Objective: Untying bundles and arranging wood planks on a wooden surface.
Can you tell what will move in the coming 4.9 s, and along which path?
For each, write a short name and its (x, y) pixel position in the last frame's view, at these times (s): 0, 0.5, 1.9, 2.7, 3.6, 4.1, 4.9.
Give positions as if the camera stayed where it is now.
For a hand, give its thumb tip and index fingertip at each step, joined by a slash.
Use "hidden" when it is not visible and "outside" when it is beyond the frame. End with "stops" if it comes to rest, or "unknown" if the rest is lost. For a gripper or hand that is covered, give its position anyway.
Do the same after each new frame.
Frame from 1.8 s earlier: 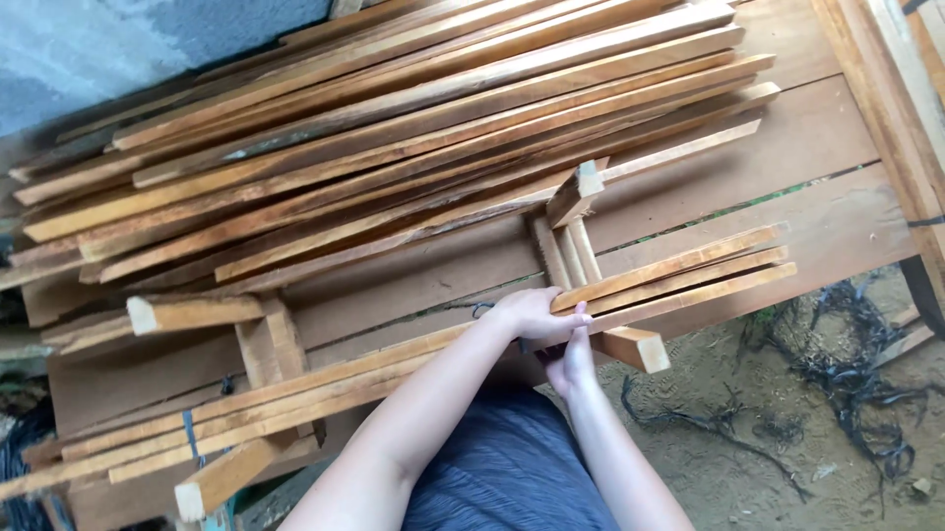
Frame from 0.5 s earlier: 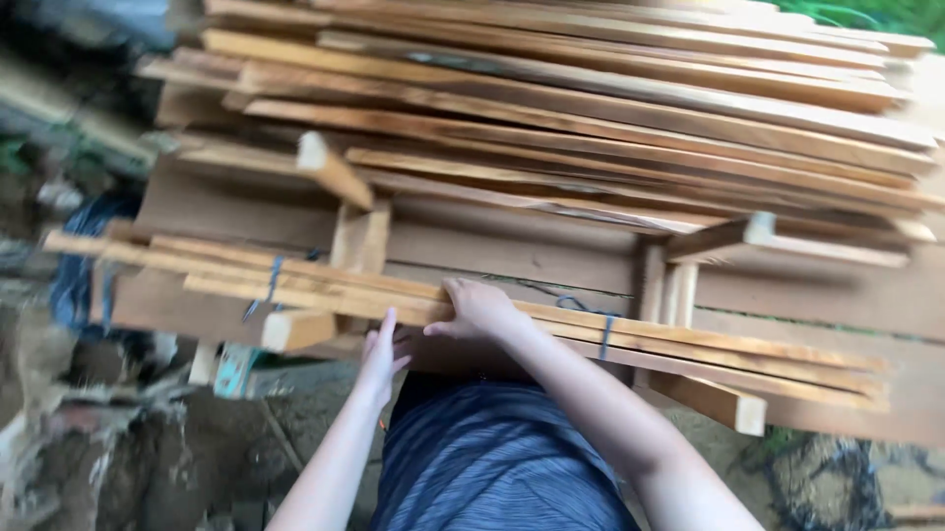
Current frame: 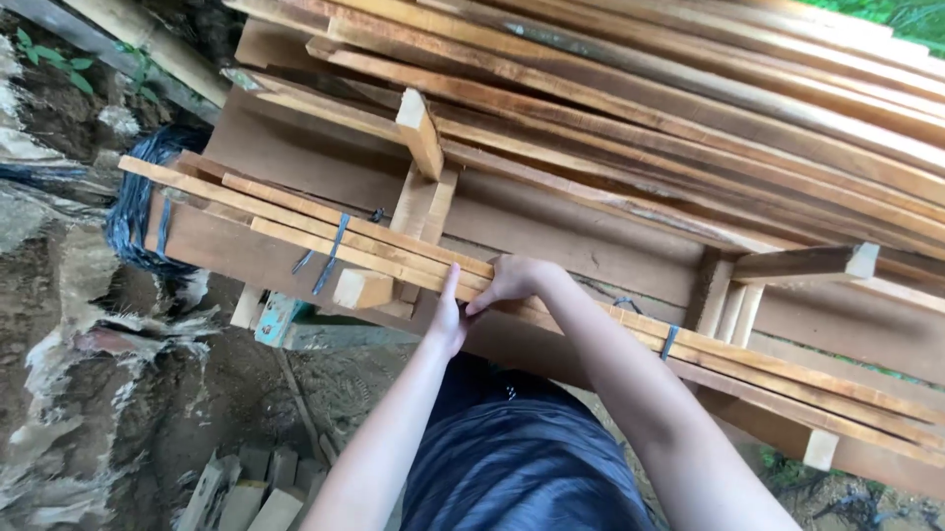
tied bundle of wood planks: (509, 295) (521, 303) (551, 258) (550, 281) (558, 313) (572, 300) (568, 296)
left hand: (451, 257)/(467, 273) (462, 274)/(453, 291) (495, 233)/(499, 253) (557, 285)/(545, 246) (554, 337)/(543, 272) (716, 327)/(692, 292) (704, 337)/(685, 316)
right hand: (471, 318)/(493, 286) (534, 323)/(546, 290) (569, 283)/(584, 229) (555, 323)/(581, 246) (572, 344)/(596, 307) (755, 351)/(700, 363) (740, 338)/(693, 326)

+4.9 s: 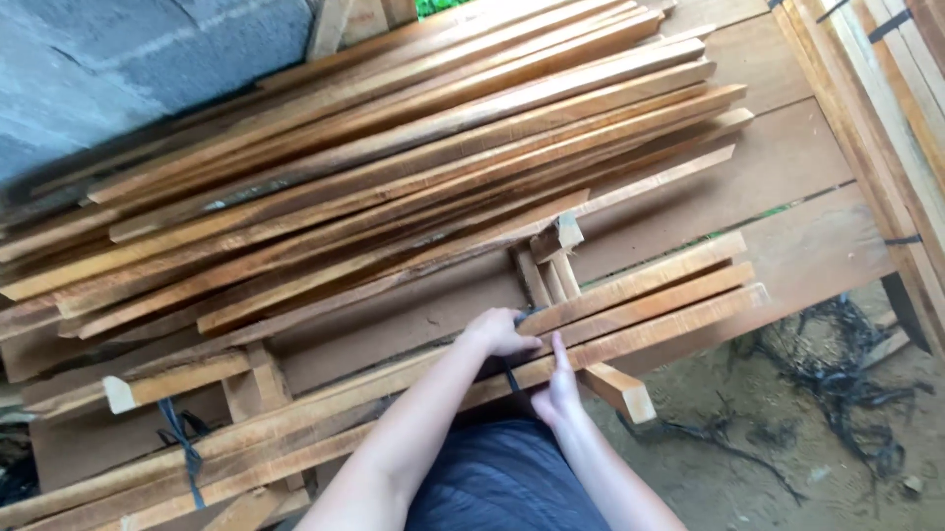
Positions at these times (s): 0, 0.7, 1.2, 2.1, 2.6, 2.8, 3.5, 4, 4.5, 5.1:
tied bundle of wood planks: (406, 392) (369, 422) (335, 430) (346, 434) (369, 431) (362, 433) (352, 439) (371, 425) (377, 412) (351, 469)
left hand: (539, 343)/(524, 324) (357, 454)/(382, 471) (259, 448)/(304, 433) (276, 452)/(319, 450) (282, 461)/(319, 460) (283, 460)/(319, 460) (284, 461)/(324, 462) (310, 456)/(334, 440) (292, 441)/(318, 423) (253, 499)/(296, 467)
right hand: (560, 329)/(530, 334) (389, 433)/(393, 412) (284, 447)/(322, 406) (370, 442)/(355, 402) (428, 444)/(412, 386) (428, 446)/(412, 389) (402, 427)/(413, 377) (409, 410)/(433, 365) (399, 385)/(426, 363) (380, 465)/(434, 415)

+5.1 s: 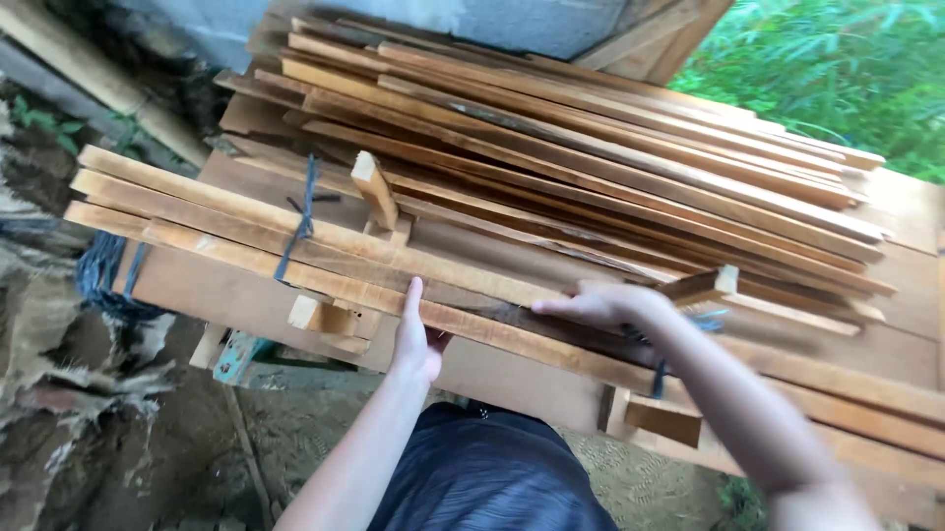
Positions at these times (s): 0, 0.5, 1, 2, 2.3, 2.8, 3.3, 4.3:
tied bundle of wood planks: (487, 310) (588, 353) (848, 455) (937, 391) (917, 363) (899, 351) (889, 353) (890, 369)
left hand: (417, 276)/(430, 291) (535, 308)/(541, 312) (900, 451)/(811, 416) outside/(904, 335) (938, 294)/(879, 306) (919, 303)/(883, 295) (895, 351)/(849, 340) (894, 390)/(847, 370)
right hand: (534, 309)/(565, 318) (695, 401)/(716, 401) outside outside/(922, 467) outside/(917, 441) (914, 405)/(891, 421) (921, 399)/(891, 418) (852, 406)/(912, 403)

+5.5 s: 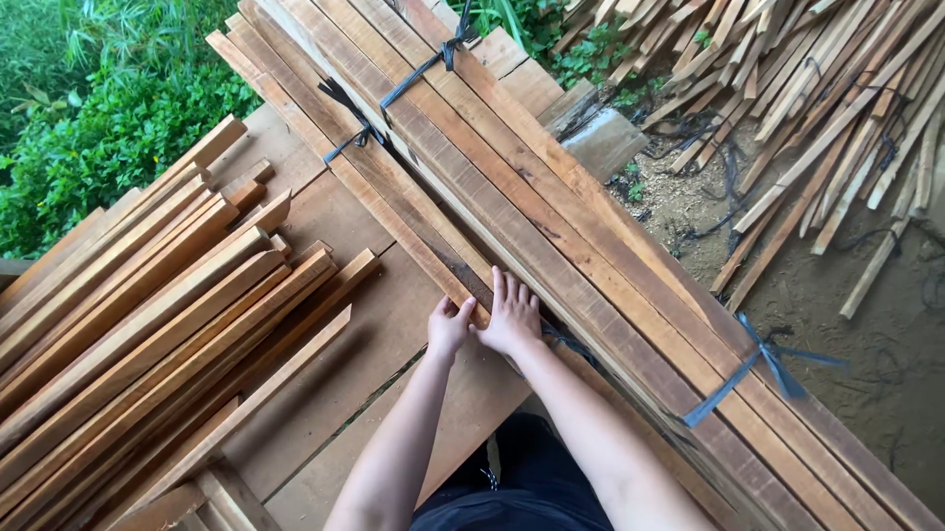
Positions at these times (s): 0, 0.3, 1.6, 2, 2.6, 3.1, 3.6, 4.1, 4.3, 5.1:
tied bundle of wood planks: (458, 265) (479, 241) stops
long yellowish wood plank: (133, 354) (133, 354) (133, 354) (133, 354) (133, 354) (133, 354) (133, 354) (133, 354) outside outside
left hand: (477, 301)/(456, 294) (457, 327)/(447, 316) outside outside outside outside outside outside outside outside
right hand: (475, 334)/(497, 269) (487, 336)/(500, 298) outside outside outside outside outside outside/(16, 509) outside/(26, 505) outside

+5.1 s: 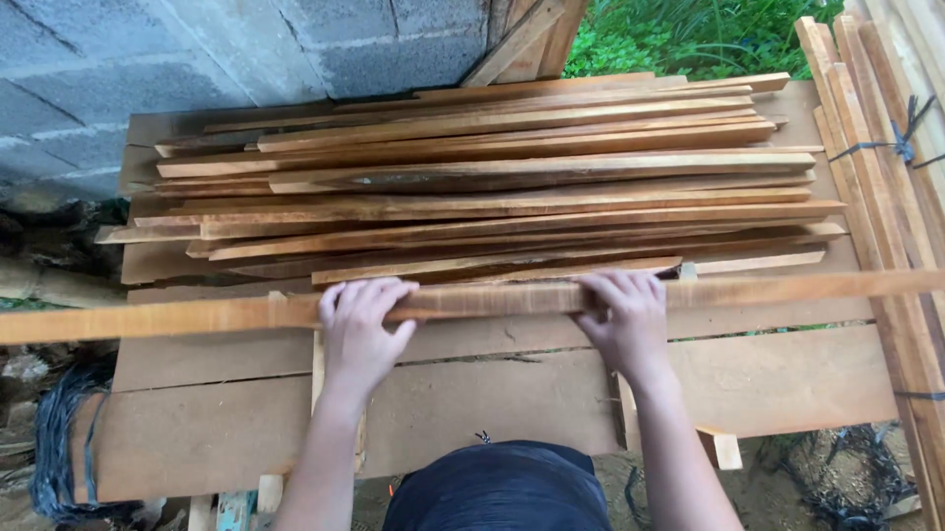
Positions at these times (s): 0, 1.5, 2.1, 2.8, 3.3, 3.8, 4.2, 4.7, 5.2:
long yellowish wood plank: (487, 301) (479, 379) (476, 391) (480, 394) (484, 397) (487, 393) (487, 392) (489, 400) (482, 396)
left hand: (413, 325)/(414, 290) (431, 397)/(423, 376) (431, 406)/(423, 386) (430, 412)/(423, 391) (436, 415)/(427, 395) stops
right hand: (576, 316)/(573, 281) (525, 391)/(531, 369) (526, 401)/(532, 379) (526, 406)/(534, 382) (526, 409)/(535, 395) (517, 400)/(526, 385) (512, 399)/(526, 385) (512, 406)/(526, 391) (518, 407)/(533, 387)

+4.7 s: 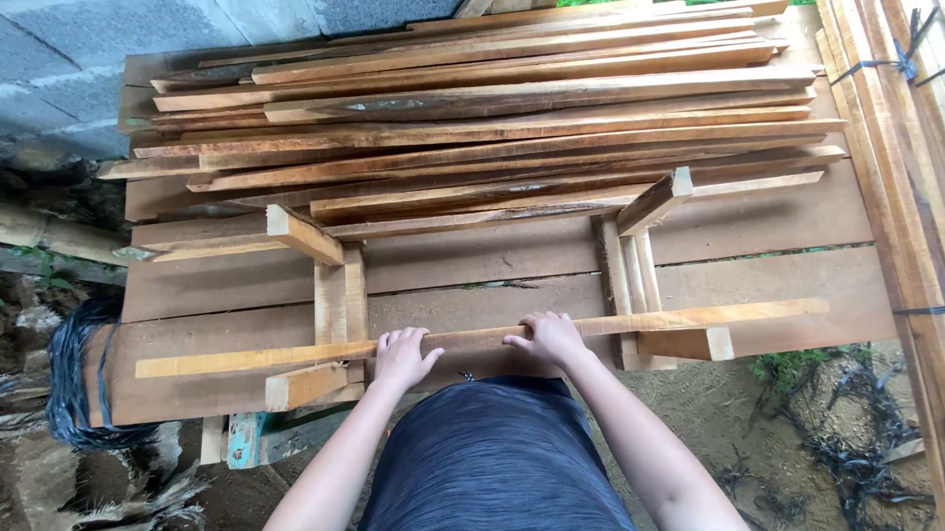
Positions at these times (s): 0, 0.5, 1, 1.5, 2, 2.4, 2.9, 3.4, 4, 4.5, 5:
long brown wood plank: (499, 133) (499, 133) (499, 133) (499, 133) (499, 133) (499, 133) (499, 133) (491, 123) (474, 152) (481, 187) (463, 301)
left hand: (436, 353)/(426, 334) (435, 350)/(425, 334) (437, 347)/(430, 331) (437, 347)/(430, 336) (442, 353)/(431, 338) (440, 348)/(436, 340) (443, 339)/(437, 345) (433, 176)/(425, 132) (413, 188)/(407, 153) (407, 218)/(396, 186) (428, 319)/(423, 302)
right hand: (506, 340)/(521, 328) (513, 343)/(528, 324) (509, 341)/(522, 320) (505, 344)/(520, 330) (498, 346)/(518, 331) (498, 345)/(510, 330) (493, 320)/(509, 329) (530, 167)/(527, 119) (536, 177)/(540, 146) (553, 216)/(560, 172) (519, 309)/(519, 285)

